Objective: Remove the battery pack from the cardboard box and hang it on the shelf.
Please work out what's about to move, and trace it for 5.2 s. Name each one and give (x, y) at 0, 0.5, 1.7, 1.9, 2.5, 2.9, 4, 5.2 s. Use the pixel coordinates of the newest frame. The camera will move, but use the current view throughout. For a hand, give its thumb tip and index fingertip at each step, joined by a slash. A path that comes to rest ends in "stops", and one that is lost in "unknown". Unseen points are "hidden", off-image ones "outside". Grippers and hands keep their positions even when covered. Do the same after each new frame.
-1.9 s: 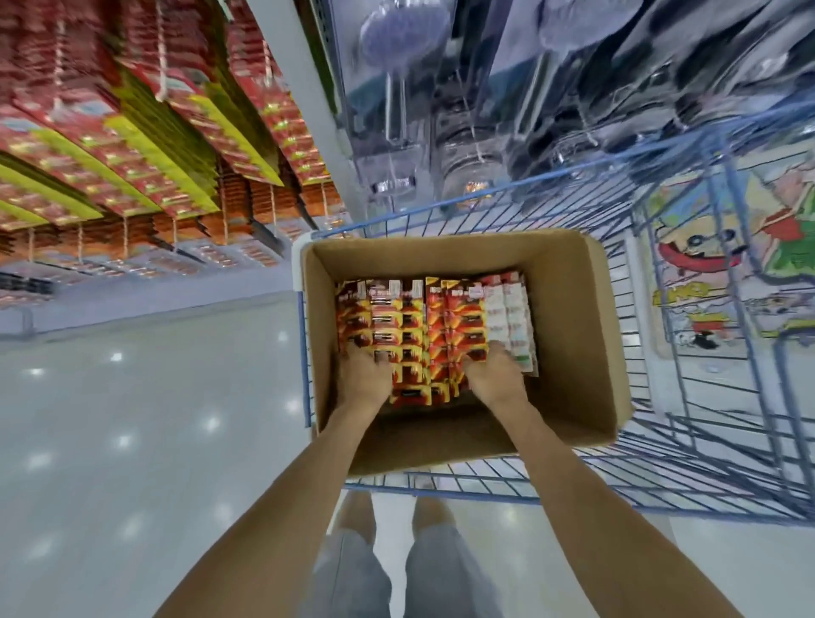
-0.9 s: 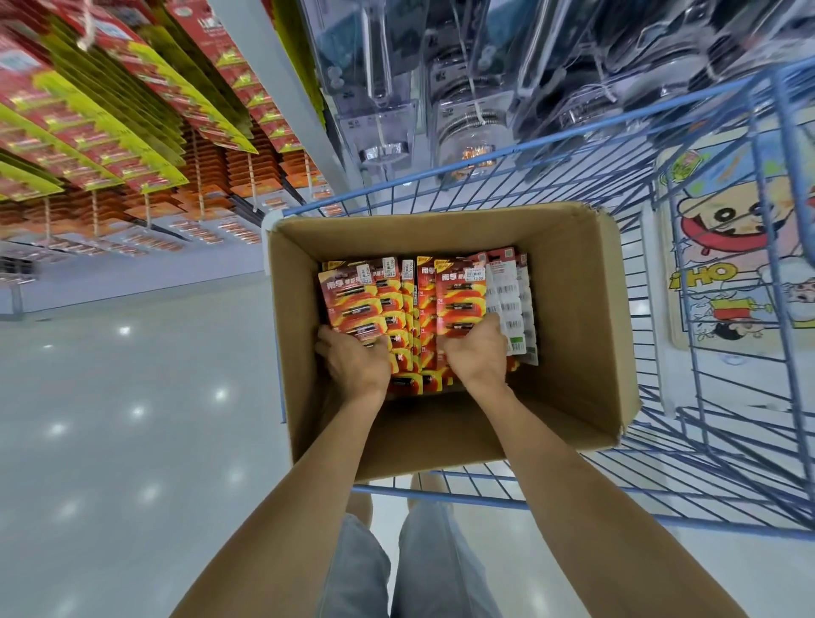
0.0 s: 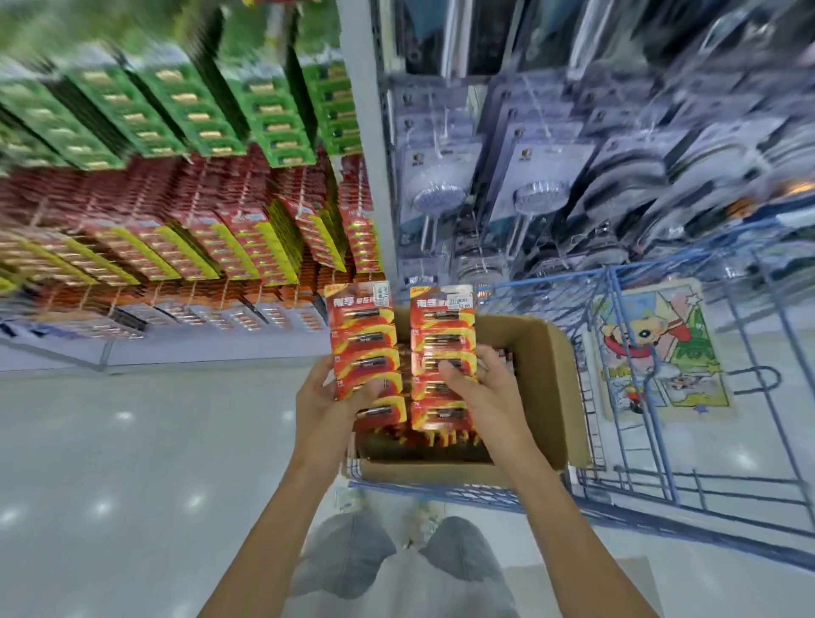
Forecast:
red and yellow battery pack: (365, 356) (179, 307) outside outside outside outside outside outside
red and yellow battery pack: (443, 357) (269, 298) outside outside outside outside outside outside
left hand: (382, 379)/(361, 354) (172, 328)/(166, 300) outside outside outside outside outside (61, 281)/(86, 265)
right hand: (441, 362)/(450, 349) (266, 299)/(276, 280) outside outside outside outside outside (147, 291)/(187, 281)

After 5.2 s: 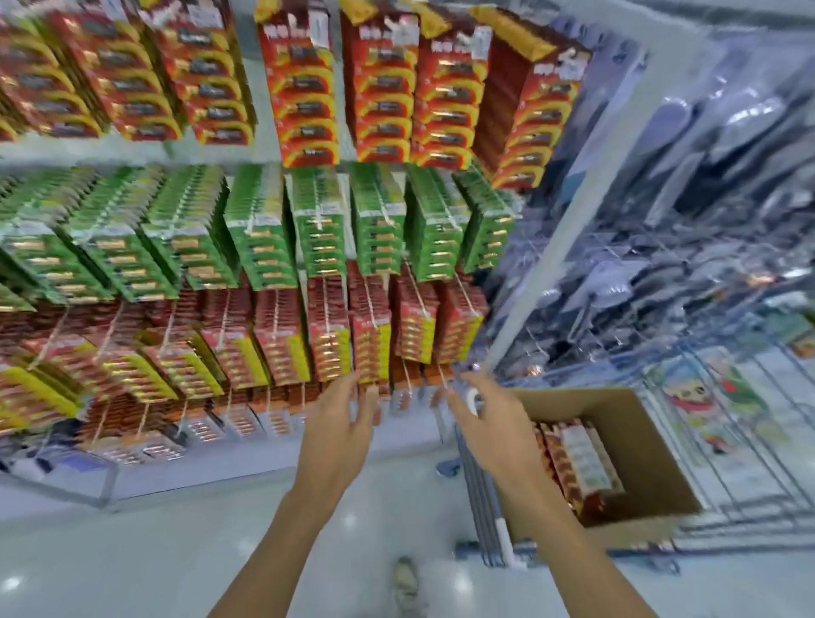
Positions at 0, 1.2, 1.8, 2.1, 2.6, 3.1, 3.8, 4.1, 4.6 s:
red and yellow battery pack: hidden (545, 440) (518, 451) (518, 454) (539, 468) (588, 441) (512, 360) (420, 324) (294, 245)
red and yellow battery pack: hidden (585, 441) (558, 450) (557, 452) (567, 454) (616, 440) (569, 351) (488, 319) (398, 245)
left hand: (374, 387)/(365, 373) (562, 460)/(543, 448) (540, 468)/(503, 459) (541, 474)/(509, 464) (561, 478)/(530, 464) (613, 449)/(579, 430) (521, 370)/(506, 347) (426, 333)/(406, 313) (302, 245)/(293, 231)
right hand: (450, 389)/(458, 378) (594, 463)/(593, 458) (552, 470)/(569, 464) (545, 473)/(566, 467) (557, 480)/(576, 461) (608, 434)/(606, 431) (563, 361)/(572, 344) (473, 330)/(494, 310) (393, 247)/(410, 235)

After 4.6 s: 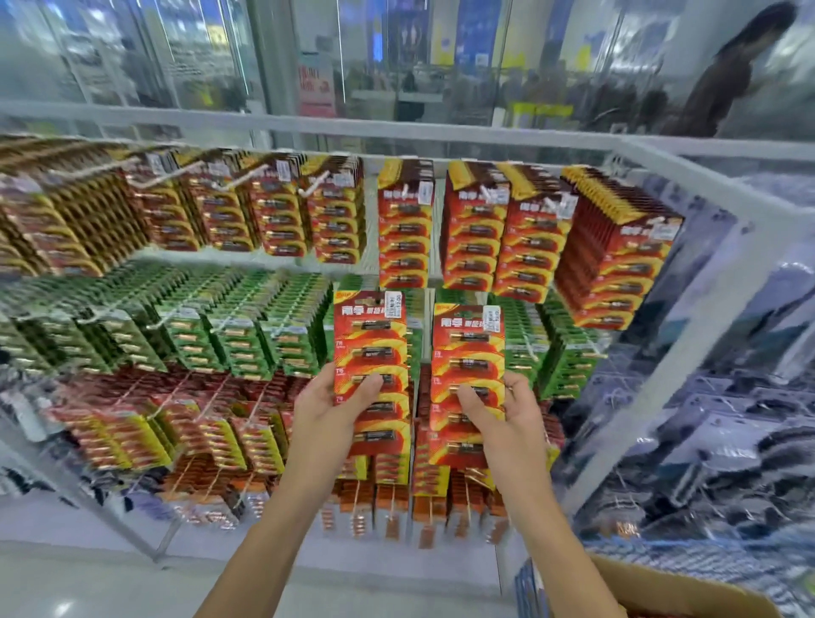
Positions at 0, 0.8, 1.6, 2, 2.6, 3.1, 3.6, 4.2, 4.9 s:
red and yellow battery pack: (372, 372) (401, 257) (403, 246) (403, 241) (405, 234) stops
red and yellow battery pack: (467, 385) (490, 263) (478, 250) (478, 242) stops
left hand: (378, 375)/(374, 359) (408, 262)/(400, 247) (409, 248)/(400, 237) (407, 247)/(400, 238) (399, 298)/(388, 290) (406, 374)/(393, 360) (428, 478)/(419, 459) outside outside
right hand: (462, 388)/(480, 378) (486, 265)/(500, 256) (475, 248)/(489, 237) (473, 248)/(478, 240) (477, 301)/(475, 307) (482, 370)/(479, 365) (514, 476)/(510, 467) outside outside

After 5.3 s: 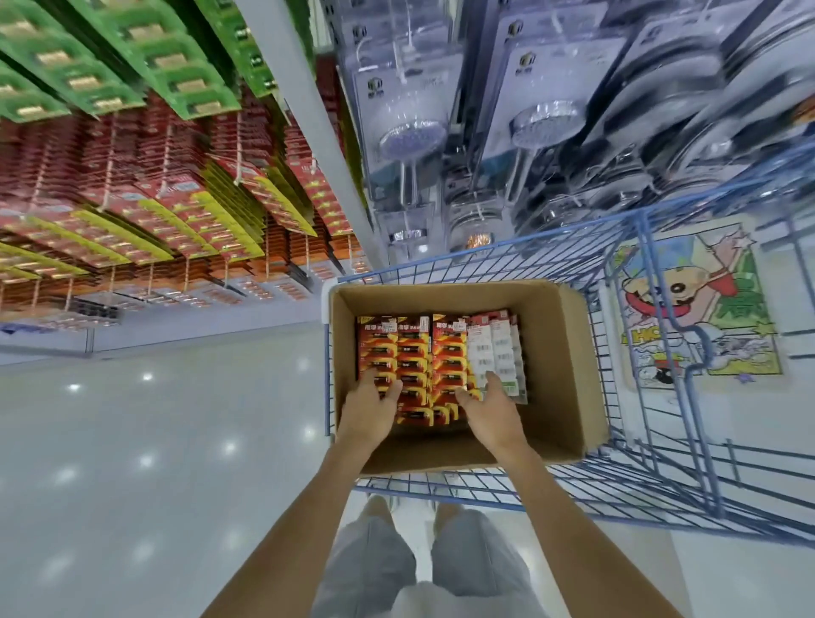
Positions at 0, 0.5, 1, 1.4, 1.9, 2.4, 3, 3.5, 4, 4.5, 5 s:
red and yellow battery pack: (377, 352) (377, 347) (387, 353) (394, 358) (333, 370) (96, 345) outside outside outside outside outside
red and yellow battery pack: (450, 357) (449, 347) (448, 351) (462, 361) (431, 345) (222, 315) outside outside outside outside outside
left hand: (400, 377)/(383, 366) (399, 374)/(369, 363) (417, 369)/(372, 360) (416, 373)/(386, 358) (366, 396)/(329, 372) (87, 394)/(56, 344) outside unknown
right hand: (457, 387)/(481, 372) (440, 371)/(469, 360) (444, 366)/(458, 359) (467, 360)/(475, 353) (440, 360)/(448, 342) (202, 339)/(222, 307) outside unknown

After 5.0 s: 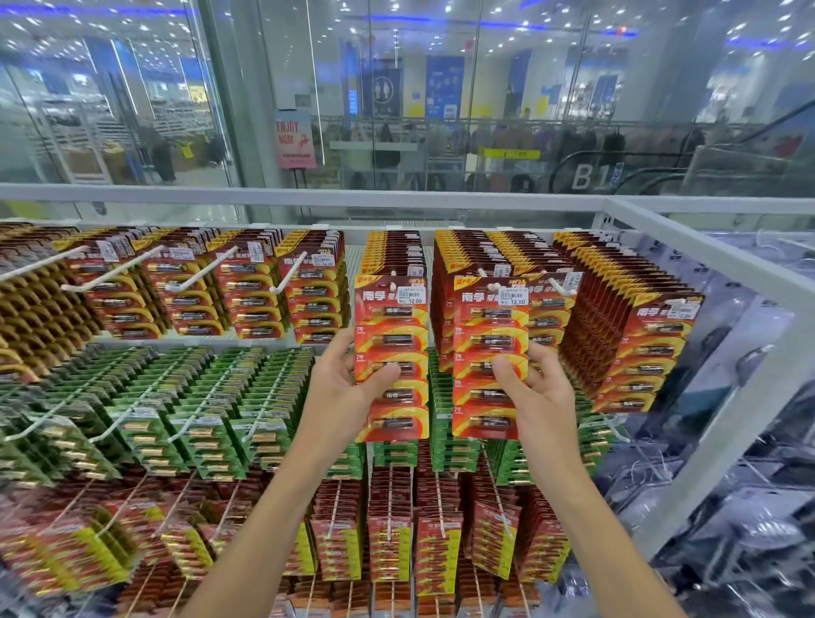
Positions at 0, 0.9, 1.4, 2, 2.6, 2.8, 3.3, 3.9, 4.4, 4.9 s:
red and yellow battery pack: (391, 357) (390, 327) (391, 336) stops
red and yellow battery pack: (490, 357) (480, 329) (471, 335) stops
left hand: (395, 365)/(378, 331) (397, 343)/(379, 326) (384, 409)/(358, 390) (444, 602)/(420, 567) outside outside outside outside outside outside
right hand: (500, 363)/(506, 346) (481, 335)/(477, 337) (491, 406)/(498, 392) (540, 589)/(538, 555) outside outside outside outside outside outside

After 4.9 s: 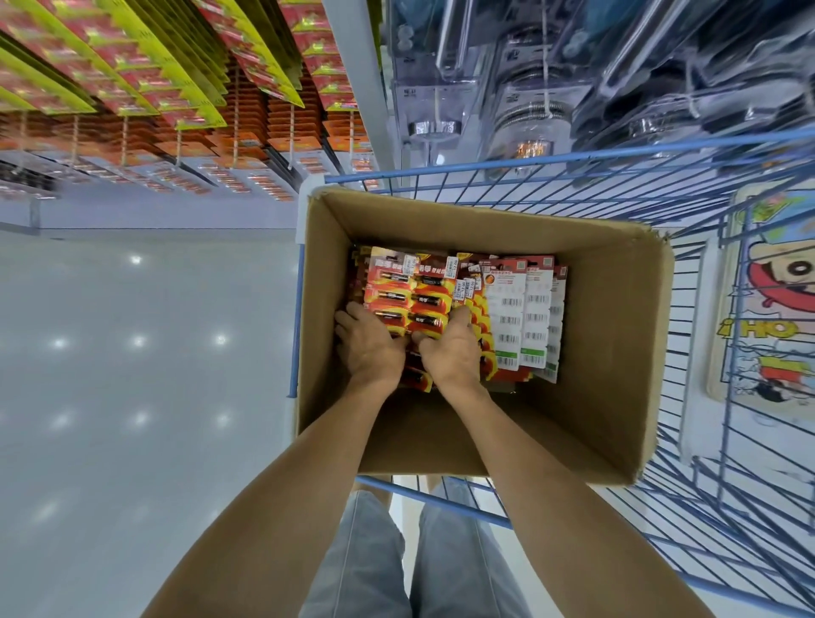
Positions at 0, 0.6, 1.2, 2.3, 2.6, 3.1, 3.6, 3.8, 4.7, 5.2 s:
red and yellow battery pack: (388, 294) (405, 322) (346, 325) (75, 296) (287, 327) (308, 327) (307, 328) (306, 328) (348, 335) (375, 334)
red and yellow battery pack: (432, 298) (495, 331) (559, 299) (525, 226) (521, 337) (483, 346) (461, 341) (462, 339) stops
left hand: (406, 340)/(353, 309) (421, 359)/(403, 325) (423, 430)/(357, 298) (200, 513)/(142, 269) (332, 385)/(312, 317) (334, 368)/(315, 322) (332, 369)/(306, 321) (330, 370)/(306, 323) (370, 374)/(344, 330) (391, 375)/(369, 335)
right hand: (418, 332)/(448, 309) (499, 360)/(501, 341) (601, 381)/(593, 344) (612, 417)/(596, 278) (527, 375)/(524, 342) (487, 363)/(488, 341) (463, 361)/(464, 336) (466, 359)/(467, 336) (480, 358)/(489, 340) (502, 332)/(515, 321)

